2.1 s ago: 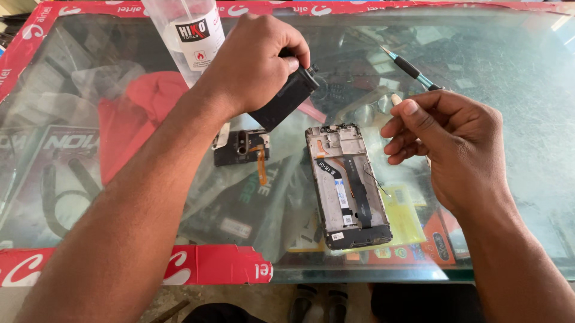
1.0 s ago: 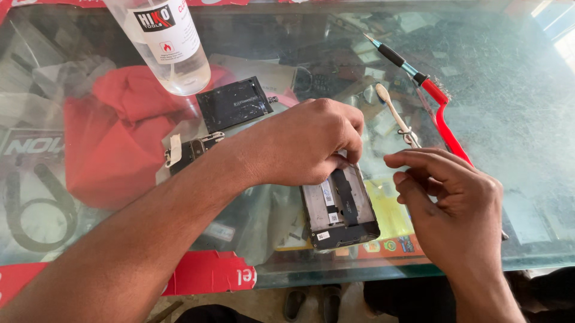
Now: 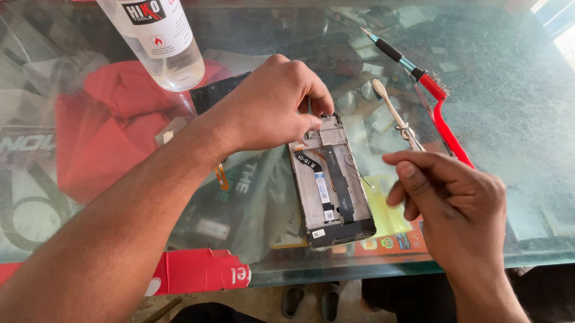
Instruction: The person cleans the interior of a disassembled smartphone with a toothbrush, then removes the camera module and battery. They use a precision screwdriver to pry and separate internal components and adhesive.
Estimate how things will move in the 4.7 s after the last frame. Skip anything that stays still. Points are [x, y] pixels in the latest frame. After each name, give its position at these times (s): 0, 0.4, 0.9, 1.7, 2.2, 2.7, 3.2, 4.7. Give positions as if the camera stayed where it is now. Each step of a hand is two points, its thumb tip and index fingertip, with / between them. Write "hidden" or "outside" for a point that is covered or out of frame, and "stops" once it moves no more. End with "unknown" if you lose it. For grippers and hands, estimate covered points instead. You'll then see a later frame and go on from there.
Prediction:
opened smartphone chassis: [331, 181] [330, 180] [328, 181] [326, 187] [324, 186] [308, 165] [307, 152] [315, 137]
white precision screwdriver with black cap: [476, 200] [476, 200] [476, 200] [476, 200] [476, 200] [525, 183] [385, 67] [391, 96]
left hand: [316, 120]/[329, 112] [297, 145]/[303, 129] [320, 114]/[325, 108] [324, 135]/[323, 122] [304, 152]/[308, 142] [289, 133]/[288, 125] [290, 124]/[306, 116] [289, 146]/[320, 104]
right hand: [398, 166]/[390, 165] [363, 197]/[366, 181] [393, 176]/[391, 167] [544, 150]/[521, 142] [468, 216]/[492, 203] [535, 199]/[525, 190] [379, 52]/outside [372, 129]/[416, 54]

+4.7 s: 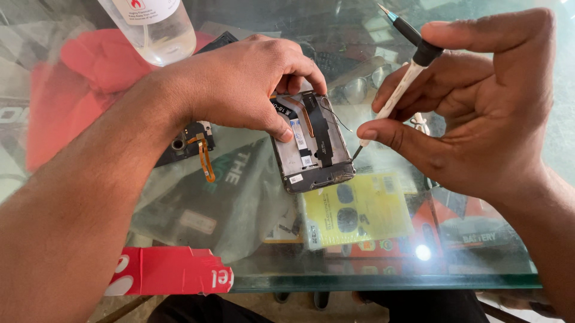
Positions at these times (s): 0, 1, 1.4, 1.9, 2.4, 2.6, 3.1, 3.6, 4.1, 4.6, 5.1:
opened smartphone chassis: [306, 135] [305, 137] [302, 138] [301, 138] [297, 140] [296, 139] [296, 140] [302, 139] [307, 137] [311, 135] [305, 139]
white precision screwdriver with black cap: [397, 97] [405, 125] [369, 153] [351, 167] [326, 198] [322, 193] [331, 185] [376, 137] [375, 114] [377, 132] [384, 129]
left hand: [280, 141]/[318, 95] [278, 143]/[317, 96] [273, 148]/[312, 100] [271, 147]/[309, 98] [267, 149]/[307, 103] [266, 149]/[303, 101] [267, 149]/[306, 100] [274, 147]/[312, 100] [277, 145]/[315, 99] [278, 146]/[317, 99] [276, 147]/[313, 103]
right hand: [373, 130]/[436, 40] [368, 118]/[401, 72] [374, 132]/[449, 132] [375, 147]/[437, 132] [418, 145]/[419, 145] [417, 150]/[409, 142] [392, 161]/[374, 133] [340, 132]/[365, 85] [372, 127]/[399, 51] [363, 137]/[385, 83] [363, 136]/[380, 52]

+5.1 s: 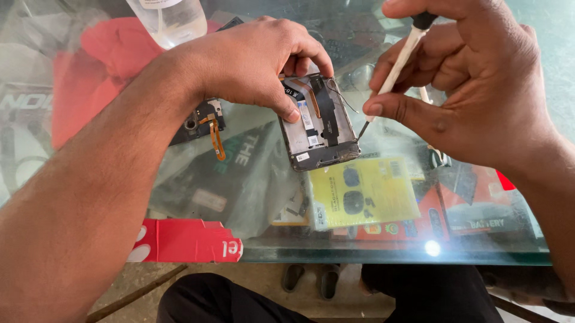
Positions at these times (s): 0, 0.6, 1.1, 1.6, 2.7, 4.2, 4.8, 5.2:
white precision screwdriver with black cap: [394, 74] [401, 72] [409, 75] [416, 82] [393, 77] [394, 72] [394, 73] [398, 74]
right hand: [373, 102]/[391, 8] [379, 110]/outside [384, 102]/outside [383, 108]/[415, 3] [376, 113]/[425, 17] [382, 104]/outside [384, 103]/outside [386, 103]/outside

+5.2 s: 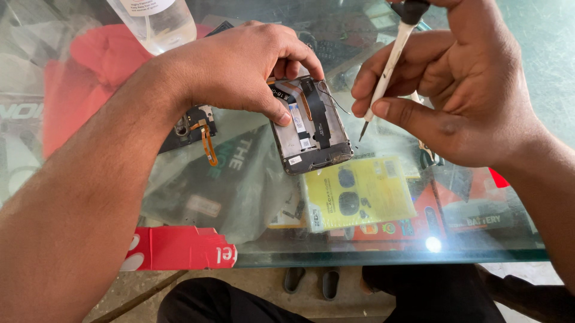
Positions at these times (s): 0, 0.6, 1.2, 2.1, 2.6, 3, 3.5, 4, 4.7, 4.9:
white precision screwdriver with black cap: [388, 70] [382, 79] [396, 67] [385, 81] [387, 78] [388, 76] [388, 76] [398, 69] [386, 89] [377, 92]
tiny dark screw: [357, 147] [357, 147] [357, 147] [367, 148] [366, 146] stops
left hand: [279, 129]/[317, 79] [279, 129]/[317, 79] [286, 119]/[317, 80] [310, 111]/[323, 95] [311, 111]/[325, 94] [310, 109]/[323, 94] [309, 110]/[321, 95] [309, 109]/[322, 94] [313, 67]/[318, 62] [301, 46]/[306, 35]
right hand: [377, 101]/outside [371, 111]/[374, 13] [380, 95]/outside [374, 110]/[376, 14] [373, 109]/[379, 11] [374, 109]/[381, 11] [375, 107]/[380, 12] [386, 97]/outside [387, 149]/[385, 134] [377, 147]/[374, 136]

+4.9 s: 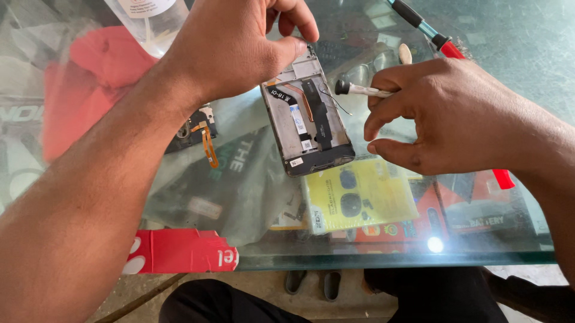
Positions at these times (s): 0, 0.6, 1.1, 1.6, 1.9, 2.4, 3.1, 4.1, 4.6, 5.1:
opened smartphone chassis: [306, 114] [306, 114] [306, 114] [306, 114] [306, 114] [306, 114] [308, 133] [319, 136] [321, 131] [321, 127]
white precision screwdriver with black cap: [379, 92] [431, 45] [412, 51] [424, 48] [421, 50] [407, 50] [383, 82] [379, 99] [378, 109] [389, 92]
tiny dark screw: [369, 144] [371, 66] [366, 64] hidden hidden hidden hidden hidden hidden hidden
left hand: [302, 47]/[307, 36] [353, 100]/[349, 84] [354, 70]/[355, 62] [211, 68]/[226, 61] [199, 60]/[219, 51] [285, 78]/[294, 52] [319, 159]/[335, 134] [321, 163]/[334, 135] [314, 164]/[329, 136] [318, 174]/[327, 141]
right hand: [379, 149]/[375, 137] [383, 69]/[393, 64] [379, 59]/[372, 69] [378, 66]/[372, 56] [380, 74]/[374, 62] [399, 58]/[399, 36] [365, 101]/[409, 11] [367, 133]/[393, 42] [372, 137]/[390, 54] [365, 132]/[408, 23]

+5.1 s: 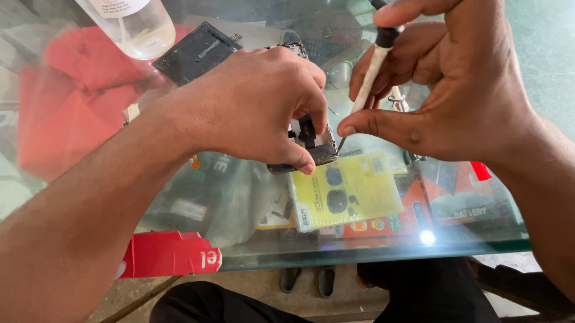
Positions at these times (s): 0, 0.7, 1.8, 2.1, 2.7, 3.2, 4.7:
opened smartphone chassis: [300, 121] [301, 84] stops
white precision screwdriver with black cap: [366, 85] [369, 65] [348, 82] [357, 81] [363, 78] [358, 77] [365, 63]
left hand: [302, 170]/[311, 136] [310, 143]/[312, 121] [310, 145]/[311, 119] [308, 147]/[308, 119] [303, 146]/[304, 124] [306, 146]/[308, 122] [310, 146]/[313, 119]
right hand: [346, 126]/[380, 17] [338, 92]/[366, 13] [337, 102]/[325, 28] [338, 112]/[340, 29] [346, 107]/[349, 31] [339, 108]/[344, 23] [345, 98]/outside

